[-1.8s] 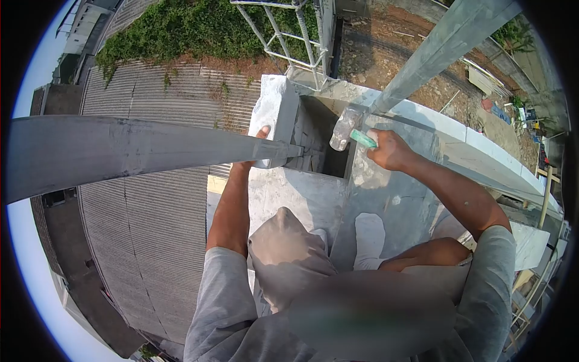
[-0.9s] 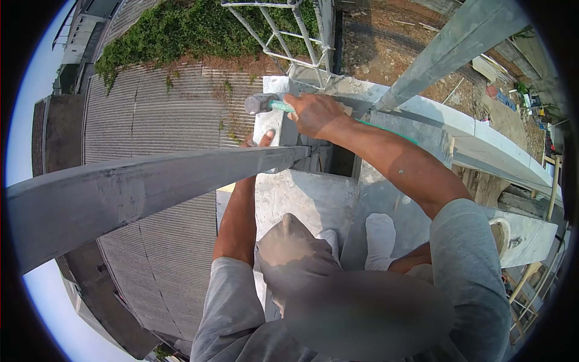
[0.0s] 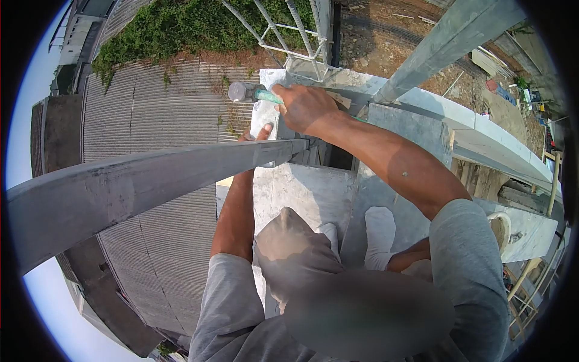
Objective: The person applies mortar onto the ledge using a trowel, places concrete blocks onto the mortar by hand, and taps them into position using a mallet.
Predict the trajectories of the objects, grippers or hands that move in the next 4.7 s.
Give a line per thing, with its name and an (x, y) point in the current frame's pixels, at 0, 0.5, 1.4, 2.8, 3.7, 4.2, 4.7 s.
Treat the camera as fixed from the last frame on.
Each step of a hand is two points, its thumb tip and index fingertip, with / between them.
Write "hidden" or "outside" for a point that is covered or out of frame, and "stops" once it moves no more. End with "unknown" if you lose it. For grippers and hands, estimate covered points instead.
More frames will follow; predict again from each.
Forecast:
mallet with green handle: (260, 93) (254, 94) (257, 97) (277, 89) (281, 90) (273, 92) (274, 96)
white concrete block: (270, 116) (268, 116) (268, 115) (270, 130) (265, 126) (271, 123) (271, 125)
left hand: (269, 126)/(259, 129) (269, 125)/(260, 125) (261, 125)/(254, 128) (245, 159)/(259, 158) (248, 167)/(255, 157) (262, 160)/(259, 154) (260, 159)/(259, 155)
right hand: (284, 110)/(282, 97) (278, 111)/(278, 99) (282, 118)/(281, 104) (294, 100)/(291, 88) (288, 102)/(291, 86) (281, 102)/(284, 90) (281, 107)/(283, 94)

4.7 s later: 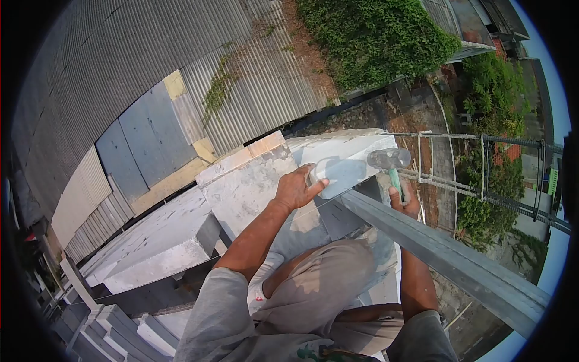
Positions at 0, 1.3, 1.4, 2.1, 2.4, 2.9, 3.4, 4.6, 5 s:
mallet with green handle: (394, 174) (344, 130) (336, 132) (333, 131) (407, 134) (387, 173) (381, 168) (400, 251) (365, 276)
white concrete block: (348, 165) (347, 164) (344, 166) (343, 166) (353, 162) (350, 163) (350, 163) (325, 156) (351, 154)
left hand: (326, 183)/(310, 166) (325, 182)/(309, 168) (325, 182)/(309, 168) (327, 183)/(309, 167) (326, 183)/(309, 166) (326, 182)/(310, 167) (328, 183)/(308, 165) (319, 173)/(303, 159) (329, 170)/(321, 161)
right hand: (392, 189)/(396, 179) (365, 139)/(360, 130) (356, 137)/(350, 130) (355, 139)/(352, 131) (408, 173)/(415, 164) (388, 208)/(393, 202) (389, 210)/(394, 201) (403, 272)/(403, 269) (357, 288)/(350, 291)

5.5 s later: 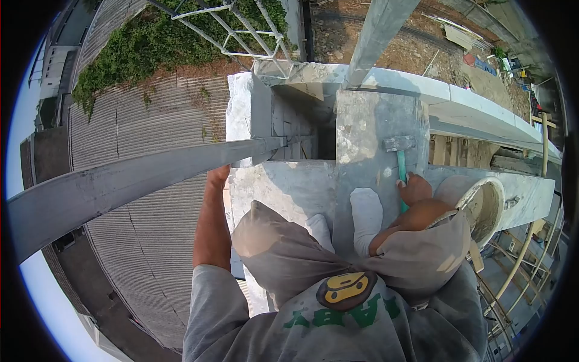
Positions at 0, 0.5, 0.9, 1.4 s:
left hand: (230, 151)/(233, 151) (221, 143)/(224, 140) (226, 150)/(228, 146) (235, 147)/(235, 143)
right hand: (399, 183)/(411, 175) (472, 181)/(473, 180) (467, 237)/(475, 233) (464, 238)/(472, 236)

